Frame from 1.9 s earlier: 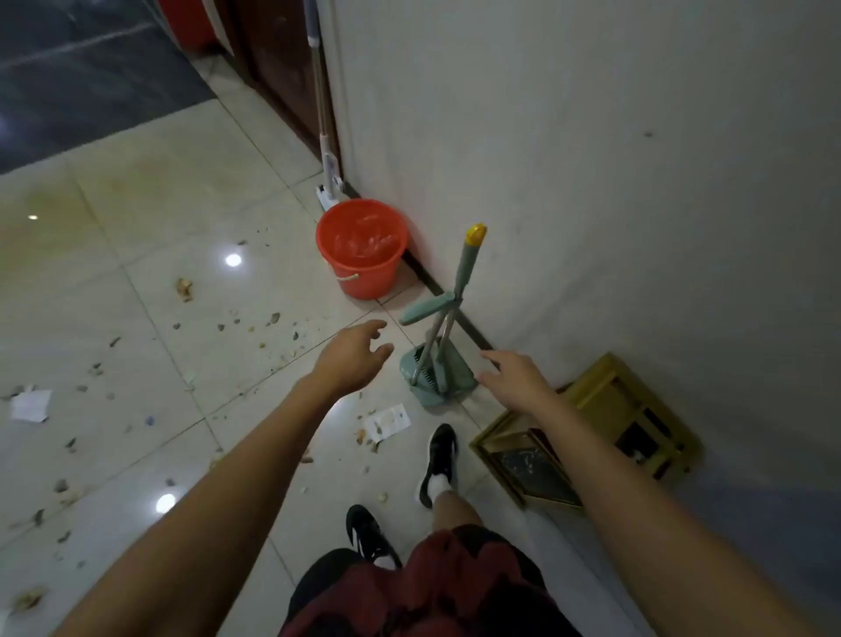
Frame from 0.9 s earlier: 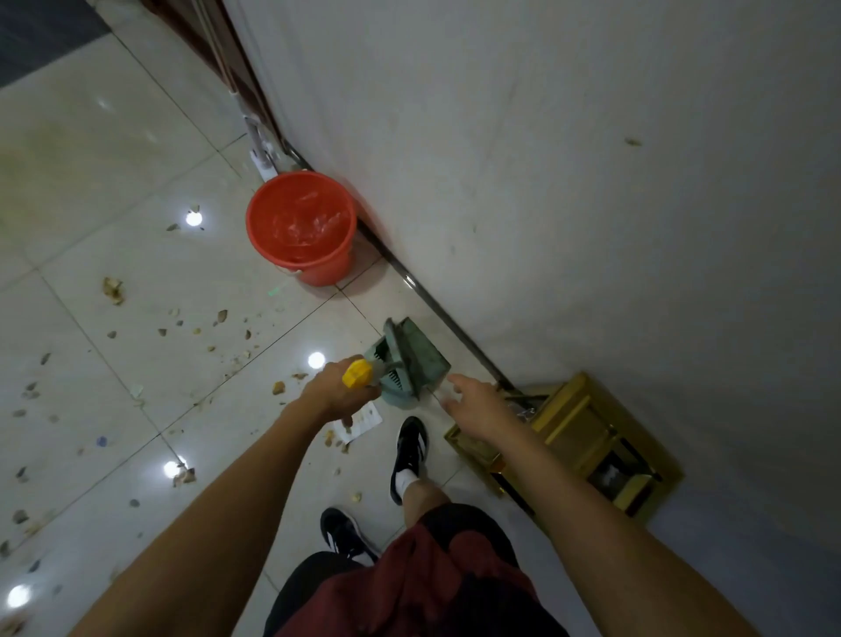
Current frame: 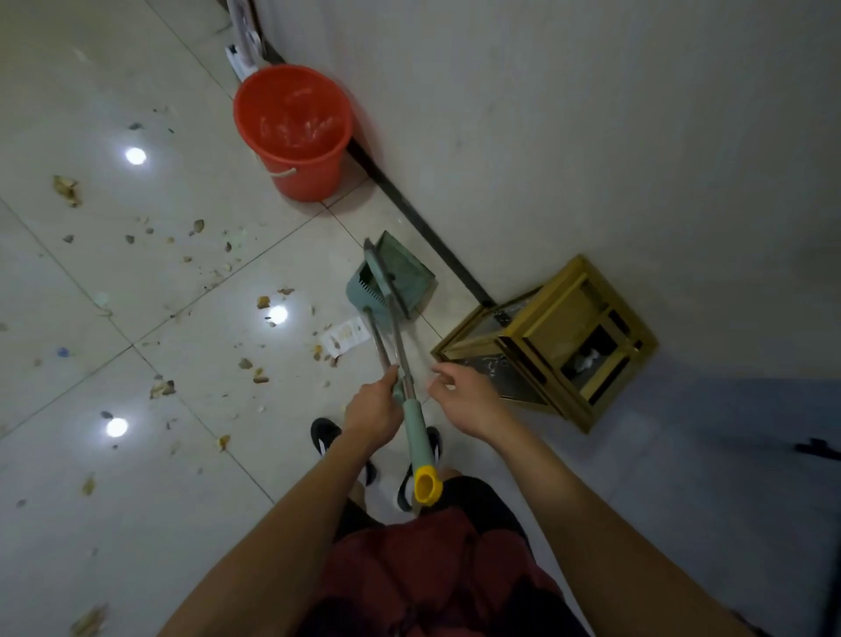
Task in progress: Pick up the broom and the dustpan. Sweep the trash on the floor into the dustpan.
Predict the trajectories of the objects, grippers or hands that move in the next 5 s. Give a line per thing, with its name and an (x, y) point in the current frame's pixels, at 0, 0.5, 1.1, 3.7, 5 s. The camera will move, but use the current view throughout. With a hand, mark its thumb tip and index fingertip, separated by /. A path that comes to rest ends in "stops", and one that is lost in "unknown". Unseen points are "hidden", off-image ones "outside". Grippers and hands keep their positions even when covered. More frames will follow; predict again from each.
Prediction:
green broom with yellow-tipped handle: (401, 357) (430, 369) (440, 368) (148, 424) (352, 516)
green long-handled dustpan: (390, 286) (407, 293) (394, 295) (44, 470) (182, 570)
left hand: (406, 396)/(398, 361) (428, 424)/(423, 384) (432, 422)/(428, 395) (11, 554)/(31, 531) outside/(144, 611)
right hand: (427, 379)/(433, 363) (443, 425)/(431, 425) (456, 422)/(444, 426) (194, 480)/(179, 481) (383, 554)/(379, 571)

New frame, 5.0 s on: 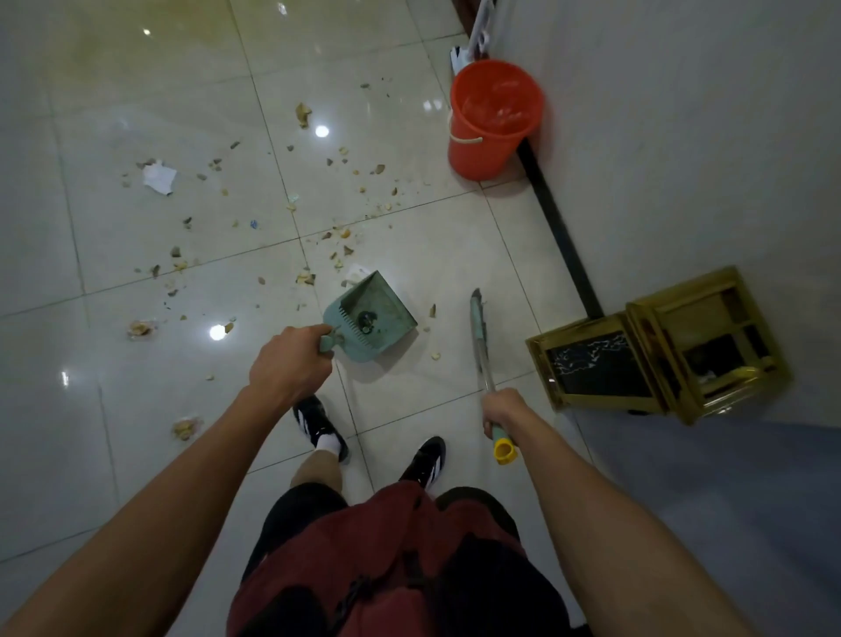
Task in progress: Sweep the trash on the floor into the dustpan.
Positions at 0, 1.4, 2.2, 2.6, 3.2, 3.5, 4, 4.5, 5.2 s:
green broom with yellow-tipped handle: (482, 357) (248, 274) (239, 334) (142, 300) (99, 280) (78, 345) outside (2, 527) (82, 400)
green long-handled dustpan: (368, 319) (138, 285) (116, 359) (27, 367) (23, 368) (19, 434) outside outside (21, 491)
white printed paper receipt: (355, 276) (355, 276) (355, 276) (112, 242) (263, 250) stops
left hand: (327, 347)/(333, 336) (111, 330)/(122, 323) (80, 405)/(90, 397) outside/(10, 405) (4, 438)/(10, 424) (22, 503)/(30, 495) outside outside (13, 545)/(22, 537)
right hand: (488, 406)/(486, 412) (281, 318)/(274, 321) (266, 375)/(256, 378) (176, 331)/(170, 331) (160, 309)/(162, 305) (156, 340)/(152, 341) (69, 469)/(63, 471) (78, 478)/(95, 470) (158, 346)/(164, 348)

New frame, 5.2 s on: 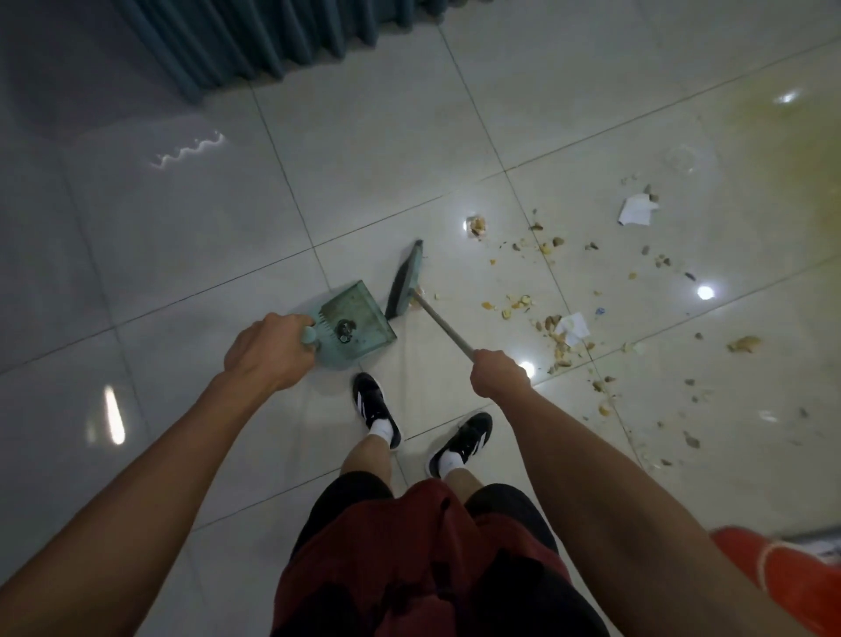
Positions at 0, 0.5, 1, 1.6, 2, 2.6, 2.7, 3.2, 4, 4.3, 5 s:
green broom with yellow-tipped handle: (424, 305) (557, 349) (537, 382) (523, 426) (620, 402) (640, 326) (621, 306) (500, 191) (549, 225) (604, 277) (677, 335)
green long-handled dustpan: (348, 327) (462, 362) (440, 434) (469, 484) (576, 464) (606, 400) (587, 374) (451, 222) (493, 218) (541, 252) (632, 300)
left hand: (305, 344)/(311, 343) (415, 370)/(424, 366) (396, 457)/(401, 452) (426, 515)/(425, 524) (531, 473)/(522, 485) (557, 407)/(556, 421) (536, 388)/(537, 400) (420, 236)/(421, 244) (456, 218)/(457, 222) (505, 246)/(506, 249) (597, 266)/(592, 273)
right hand: (483, 369)/(479, 363) (617, 429)/(606, 418) (613, 466)/(605, 453) (607, 485)/(600, 476) (698, 460)/(686, 451) (702, 409)/(693, 400) (678, 385)/(674, 382) (554, 256)/(550, 253) (596, 299)/(592, 296) (651, 362)/(641, 356) (690, 427)/(682, 421)

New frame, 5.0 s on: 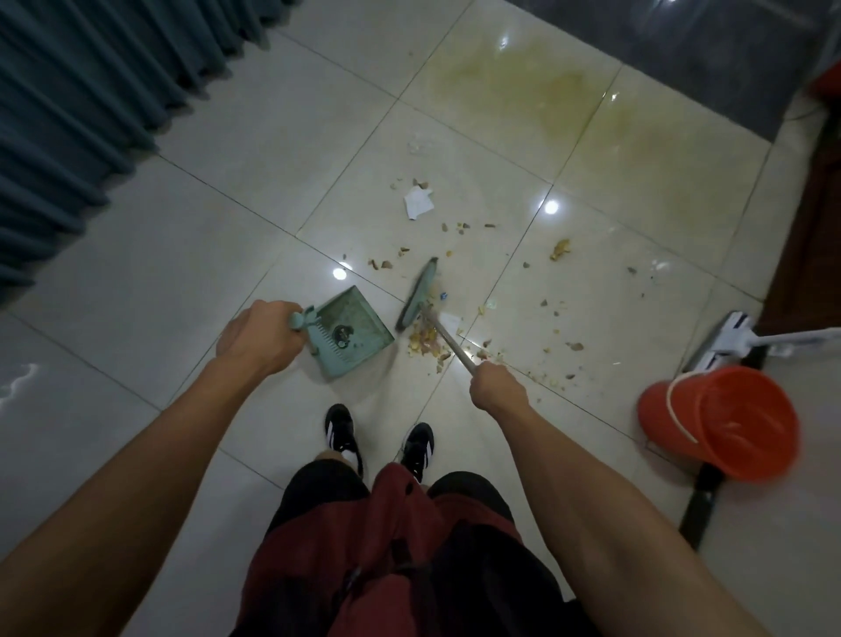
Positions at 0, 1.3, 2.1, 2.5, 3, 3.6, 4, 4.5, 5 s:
green broom with yellow-tipped handle: (432, 318) (294, 211) (432, 269) (402, 190) (342, 88) (384, 16) (394, 19) (366, 61) (386, 138)
green long-handled dustpan: (346, 334) (196, 201) (341, 241) (316, 179) (249, 57) outside outside (298, 1) (312, 65)
left hand: (295, 329)/(296, 337) (156, 209)/(161, 215) (299, 226)/(294, 233) (269, 166)/(266, 173) (212, 50)/(213, 55) outside outside outside (284, 40)/(285, 47)
right hand: (483, 383)/(481, 379) (340, 269)/(346, 267) (438, 342)/(442, 340) (409, 275)/(414, 273) (358, 154)/(364, 161) (389, 73)/(396, 83) (395, 66)/(396, 77) (359, 115)/(363, 123) (371, 197)/(380, 201)

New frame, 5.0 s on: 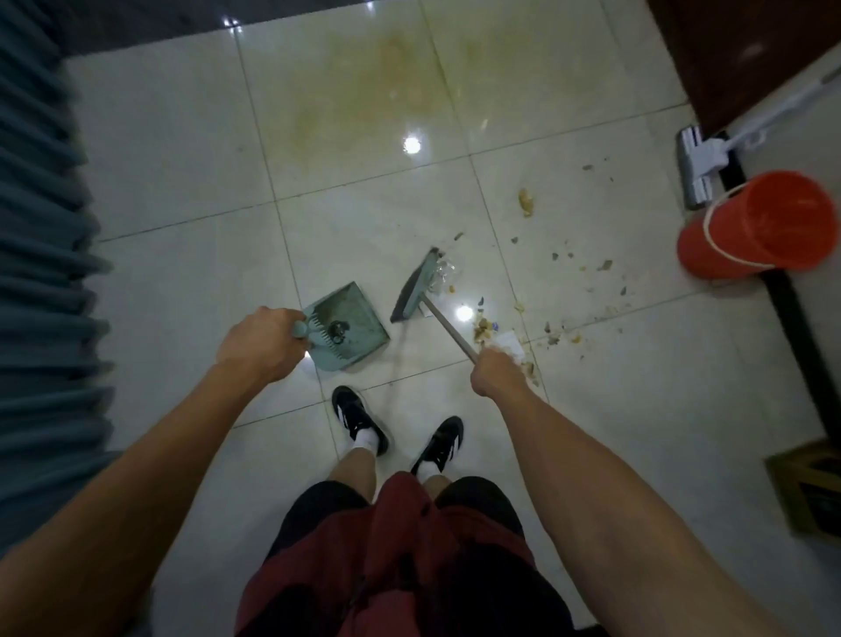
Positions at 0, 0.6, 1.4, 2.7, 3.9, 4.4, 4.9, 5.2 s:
green broom with yellow-tipped handle: (431, 307) (553, 347) (377, 182) (540, 287) (491, 150) (541, 225) (587, 312) (601, 270)
green long-handled dustpan: (342, 330) (483, 348) (306, 202) (468, 247) (437, 99) (480, 159) (541, 245) (556, 220)
left hand: (299, 337)/(302, 341) (443, 336)/(439, 340) (271, 200)/(273, 206) (430, 220)/(429, 227) (405, 81)/(401, 87) (452, 132)/(452, 138) (525, 199)/(519, 205) (533, 175)/(528, 180)
right hand: (487, 376)/(485, 366) (585, 424)/(582, 403) (422, 253)/(423, 255) (557, 365)/(555, 363) (507, 220)/(507, 224) (540, 300)/(541, 299) (574, 368)/(569, 374) (570, 343)/(569, 342)

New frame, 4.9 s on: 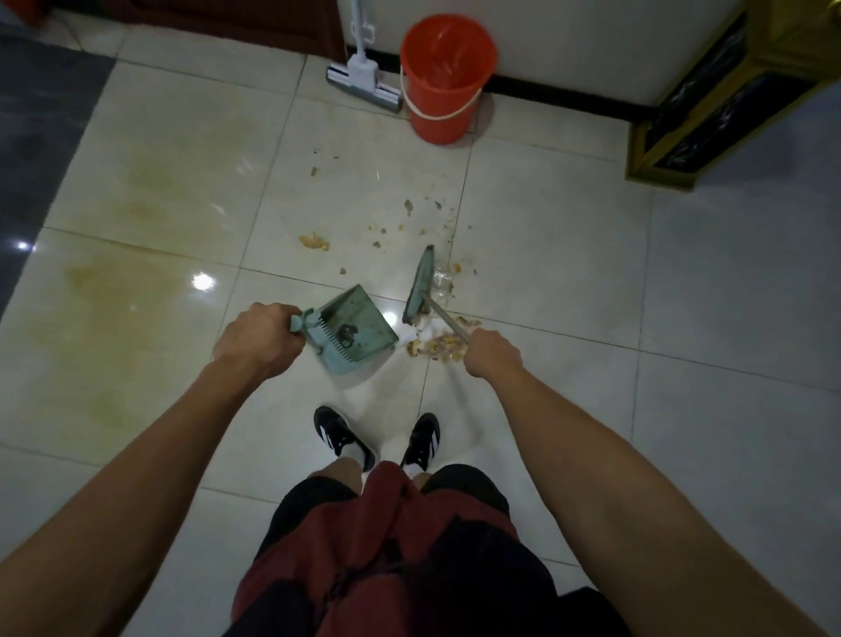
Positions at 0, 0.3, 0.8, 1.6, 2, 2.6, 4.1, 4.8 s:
green broom with yellow-tipped handle: (432, 305) (403, 274) (244, 200) (276, 220) (339, 246) (347, 209) (260, 49) (312, 138)
green long-handled dustpan: (350, 331) (333, 309) (165, 241) (164, 213) (231, 239) (248, 216) (173, 14) (184, 72)
left hand: (298, 328)/(300, 332) (279, 311)/(281, 316) (117, 252)/(118, 258) (116, 214)/(117, 218) (179, 232)/(183, 238) (196, 204)/(197, 211) (123, 8)/(126, 15) (138, 61)/(139, 71)
right hand: (474, 347)/(477, 349) (451, 338)/(450, 333) (308, 245)/(311, 250) (319, 285)/(334, 278) (380, 309)/(387, 303) (375, 292)/(388, 281) (308, 88)/(310, 94) (336, 195)/(344, 200)

